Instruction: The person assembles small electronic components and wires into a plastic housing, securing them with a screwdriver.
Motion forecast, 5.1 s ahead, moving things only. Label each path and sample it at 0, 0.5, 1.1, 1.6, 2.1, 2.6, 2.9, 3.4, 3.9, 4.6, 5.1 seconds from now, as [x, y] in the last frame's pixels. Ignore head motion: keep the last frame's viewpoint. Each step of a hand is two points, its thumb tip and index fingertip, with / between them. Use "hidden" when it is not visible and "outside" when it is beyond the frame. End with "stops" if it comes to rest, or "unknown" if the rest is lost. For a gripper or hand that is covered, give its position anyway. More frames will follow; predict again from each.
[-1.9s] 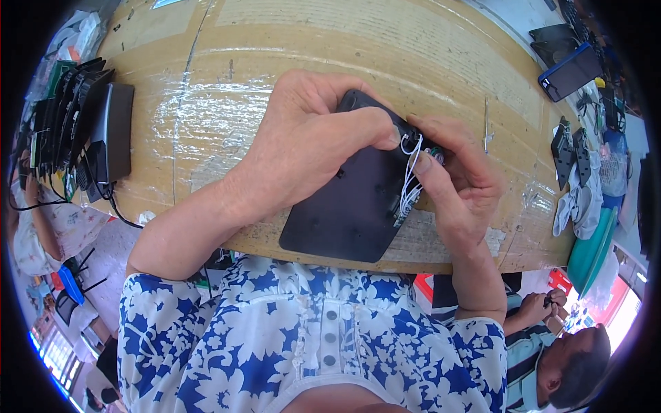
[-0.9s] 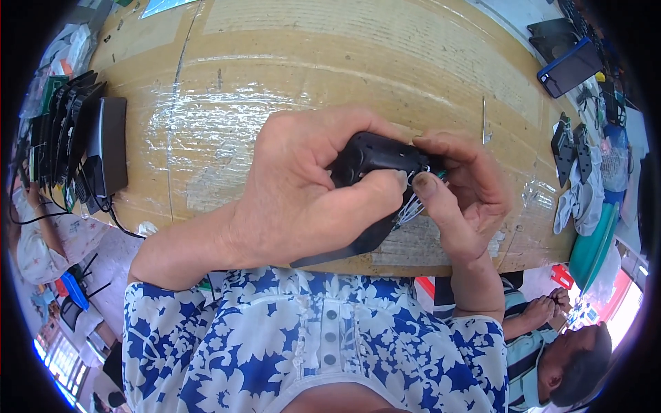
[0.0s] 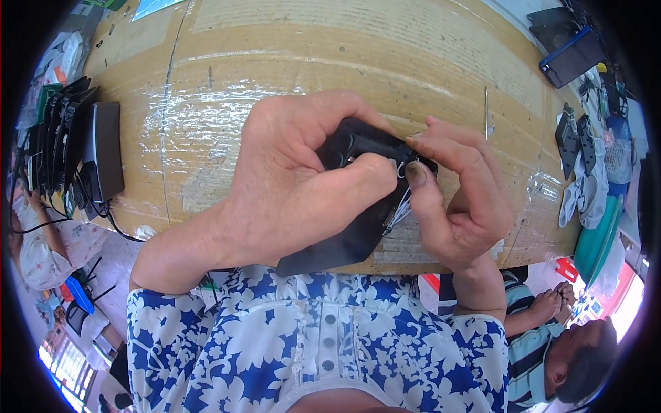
black plastic housing with white wires: [362, 212] [354, 196] [352, 187] [352, 195] [351, 203] [350, 206] [349, 208] [349, 211] [351, 211] [349, 201] [350, 198]
left hand: [377, 164]/[387, 142] [370, 153]/[382, 141] [384, 131]/[379, 136] [375, 148]/[387, 143] [376, 157]/[388, 152] [376, 163]/[384, 159] [375, 161]/[383, 160] [383, 168]/[389, 167] [378, 169]/[381, 163] [375, 152]/[384, 149] [372, 151]/[380, 148]
right hand: [416, 164]/[422, 145] [408, 159]/[407, 135] [427, 140]/[415, 126] [427, 156]/[423, 138] [429, 162]/[423, 143] [427, 171]/[425, 156] [427, 172]/[426, 158] [432, 172]/[426, 159] [427, 173]/[426, 162] [437, 162]/[426, 144] [426, 164]/[429, 148]

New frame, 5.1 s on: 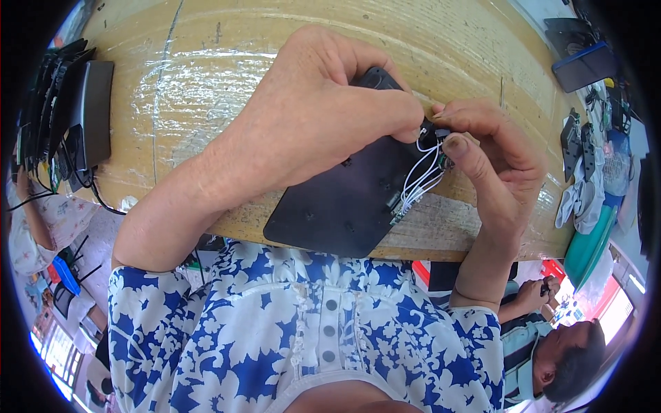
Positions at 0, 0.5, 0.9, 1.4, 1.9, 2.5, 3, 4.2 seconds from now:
black plastic housing with white wires: [364, 170] [361, 174] [358, 177] [370, 164] [374, 168] [376, 164] [363, 158] [361, 172]
left hand: [394, 121]/[400, 120] [397, 128]/[401, 128] [394, 132]/[396, 131] [405, 127]/[415, 119] [419, 144]/[420, 122] [430, 128]/[425, 120] [420, 132]/[415, 125] [410, 130]/[408, 110]
right hand: [446, 142]/[450, 126] [439, 142]/[441, 131] [440, 144]/[440, 134] [444, 134]/[445, 126] [453, 129]/[452, 123] [453, 133]/[453, 122] [451, 153]/[450, 133] [446, 142]/[432, 117]

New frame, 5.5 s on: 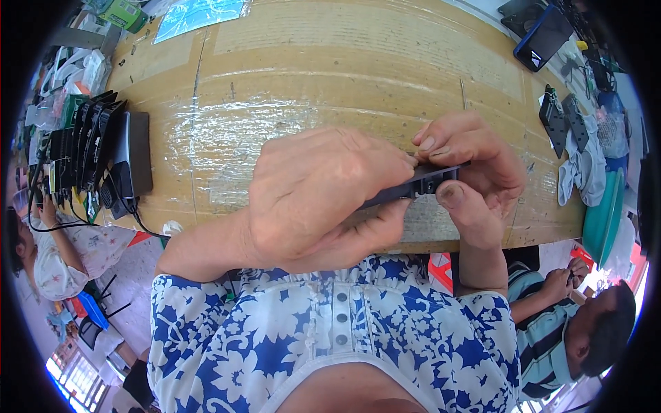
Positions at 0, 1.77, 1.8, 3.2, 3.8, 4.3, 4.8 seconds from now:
black plastic housing with white wires: [398, 189] [370, 162] [371, 162] [400, 170] [394, 154] [394, 158] [396, 163]
left hand: [391, 199]/[409, 164] [375, 132]/[387, 119] [375, 132]/[387, 118] [376, 190]/[402, 137] [378, 178]/[396, 124] [381, 182]/[401, 129] [383, 185]/[408, 135]
right hand: [436, 190]/[439, 154] [424, 126]/[416, 113] [425, 125]/[417, 111] [439, 169]/[453, 138] [446, 162]/[458, 138] [442, 162]/[453, 140] [441, 160]/[456, 141]

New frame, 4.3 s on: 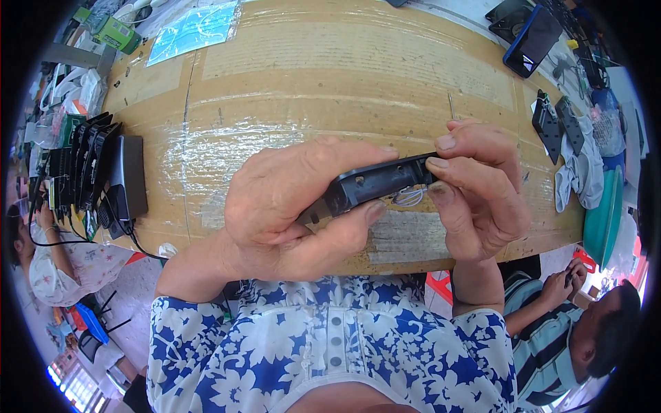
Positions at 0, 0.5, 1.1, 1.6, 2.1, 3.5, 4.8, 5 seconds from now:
black plastic housing with white wires: [377, 184] [379, 189] [379, 189] [377, 185] [362, 181] [376, 192] [342, 215] [346, 213]
left hand: [364, 209]/[383, 154] [366, 212]/[389, 161] [365, 214]/[385, 162] [366, 205]/[387, 159] [367, 194]/[376, 148] [369, 218]/[380, 166] [358, 189]/[366, 157] [366, 194]/[371, 168]
right hand: [429, 184]/[438, 162] [427, 182]/[441, 162] [429, 179]/[442, 159] [430, 181]/[446, 162] [425, 168]/[428, 151] [423, 185]/[434, 173] [399, 195]/[402, 167] [395, 197]/[393, 172]

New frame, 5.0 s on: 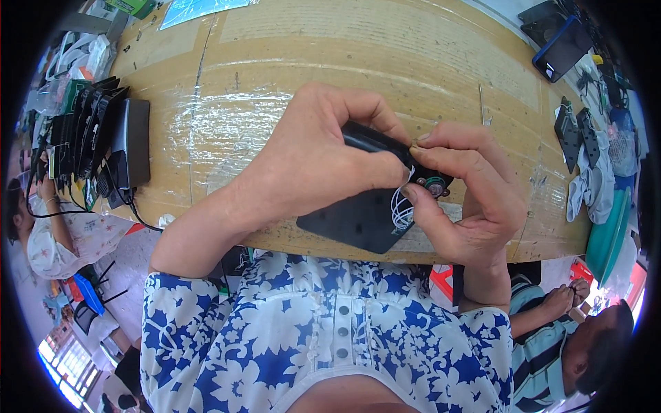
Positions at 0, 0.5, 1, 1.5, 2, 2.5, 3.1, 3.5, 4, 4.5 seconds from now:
black plastic housing with white wires: [370, 194] [384, 178] [377, 210] [376, 214] [389, 259] [367, 244] [362, 263] [348, 265] [353, 289] [352, 297]
left hand: [394, 176]/[401, 148] [389, 190]/[395, 165] [383, 220]/[394, 195] [384, 221]/[384, 198] [389, 263]/[398, 242] [381, 253]/[382, 236] [369, 227]/[383, 200] [352, 215]/[369, 199] [347, 251]/[361, 237] [349, 257]/[362, 245]
right hand: [423, 182]/[427, 155] [422, 193]/[439, 170] [410, 219]/[431, 206] [409, 223]/[426, 207] [407, 258]/[437, 263] [407, 249]/[417, 245] [427, 240]/[418, 190] [405, 231]/[393, 182] [386, 258]/[366, 223] [391, 269]/[371, 239]

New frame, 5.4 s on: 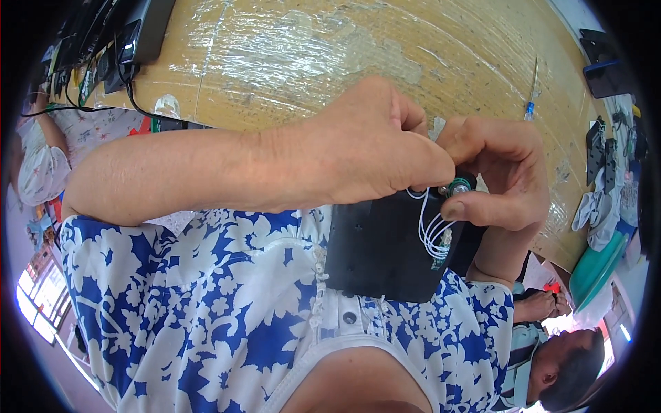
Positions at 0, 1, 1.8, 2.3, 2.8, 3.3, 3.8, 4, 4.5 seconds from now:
black plastic housing with white wires: [393, 227] [384, 195] [425, 152] [437, 117] [450, 105] [414, 75] [418, 85] [464, 79] [438, 66]
left hand: [419, 176]/[408, 177] [398, 167]/[412, 135] [412, 168]/[456, 127] [412, 141]/[457, 88] [480, 64]/[515, 91] [457, 34]/[516, 125] [476, 43]/[521, 107] [505, 64]/[511, 23] [483, 47]/[473, 28]
right hand: [444, 214]/[441, 175] [452, 170]/[437, 118] [458, 186]/[503, 131] [462, 158]/[517, 144] [430, 199]/[535, 126] [437, 167]/[497, 95] [455, 149]/[502, 81] [501, 142]/[529, 85] [532, 93]/[532, 60]

